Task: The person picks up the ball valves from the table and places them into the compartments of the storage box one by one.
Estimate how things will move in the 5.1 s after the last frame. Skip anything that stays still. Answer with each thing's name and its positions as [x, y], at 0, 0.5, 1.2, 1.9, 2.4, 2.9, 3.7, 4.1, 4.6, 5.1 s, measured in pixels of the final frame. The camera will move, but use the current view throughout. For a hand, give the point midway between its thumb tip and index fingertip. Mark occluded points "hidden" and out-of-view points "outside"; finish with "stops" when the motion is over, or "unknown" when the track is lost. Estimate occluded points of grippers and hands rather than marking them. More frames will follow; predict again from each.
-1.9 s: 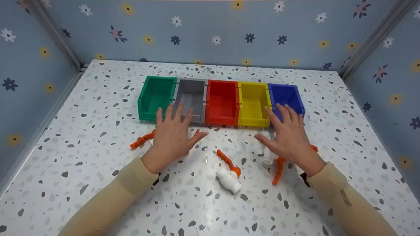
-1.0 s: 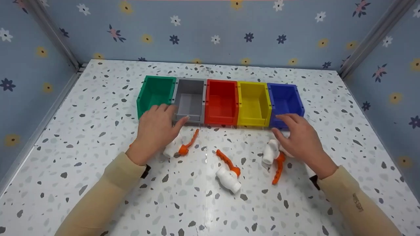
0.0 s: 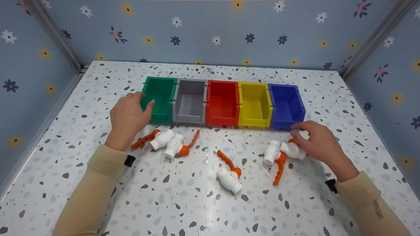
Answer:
white ball valve with orange handle: [293, 149] [293, 149] [293, 149] [292, 148] [292, 149] [292, 149] [294, 141] [293, 138] [294, 131] [293, 120]
right hand: [286, 127] [288, 128] [284, 141] [284, 147] [282, 148] [282, 149] [284, 139] [284, 136] [284, 128] [283, 117]

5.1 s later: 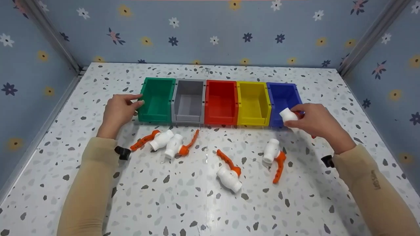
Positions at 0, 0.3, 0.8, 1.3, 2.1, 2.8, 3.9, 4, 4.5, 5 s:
white ball valve with orange handle: [291, 119] [291, 114] [289, 104] [286, 95] [283, 94] [282, 98] [279, 104] stops
right hand: [282, 116] [281, 111] [279, 101] [276, 91] [274, 90] [273, 93] [275, 94] [275, 95] [274, 101] [275, 98]

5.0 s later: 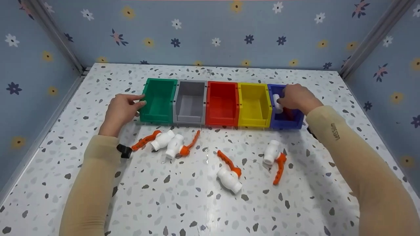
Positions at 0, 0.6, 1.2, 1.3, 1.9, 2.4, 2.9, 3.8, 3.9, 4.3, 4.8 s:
white ball valve with orange handle: [276, 156] [276, 156] [276, 156] [276, 156] [276, 156] [276, 156] [274, 156] [274, 154] [274, 154] [273, 151] [271, 141]
right hand: [276, 100] [280, 103] [278, 117] [278, 119] [273, 134] [265, 148] [263, 149] [263, 150] [263, 150] [261, 148] [259, 137]

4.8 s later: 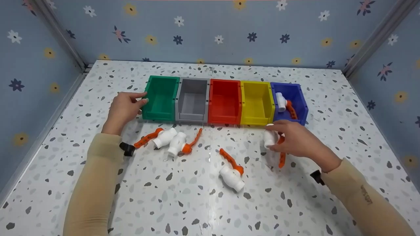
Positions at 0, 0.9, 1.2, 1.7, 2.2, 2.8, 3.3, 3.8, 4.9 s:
white ball valve with orange handle: [274, 140] [267, 119] [266, 110] [262, 102] [258, 98] [257, 97] [256, 97] [255, 98] [253, 102]
right hand: [261, 136] [254, 116] [254, 107] [249, 100] [244, 96] [245, 96] [244, 94] [243, 95] [243, 99]

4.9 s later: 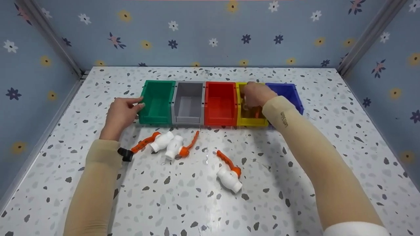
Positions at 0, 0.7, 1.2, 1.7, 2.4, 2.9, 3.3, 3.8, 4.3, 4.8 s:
right hand: [239, 101] [238, 99] [240, 98] [240, 94] [236, 115] [229, 139] [224, 162] [224, 180] stops

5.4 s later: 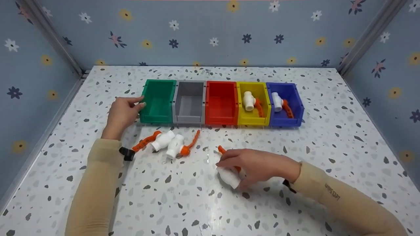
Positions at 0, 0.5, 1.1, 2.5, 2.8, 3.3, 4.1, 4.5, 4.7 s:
white ball valve with orange handle: [230, 174] [226, 165] [226, 144] [224, 105] [222, 102] [221, 102] [221, 106] [220, 109] [220, 110]
right hand: [221, 175] [217, 166] [216, 144] [213, 105] [211, 102] [211, 102] [211, 106] [212, 110] [213, 112]

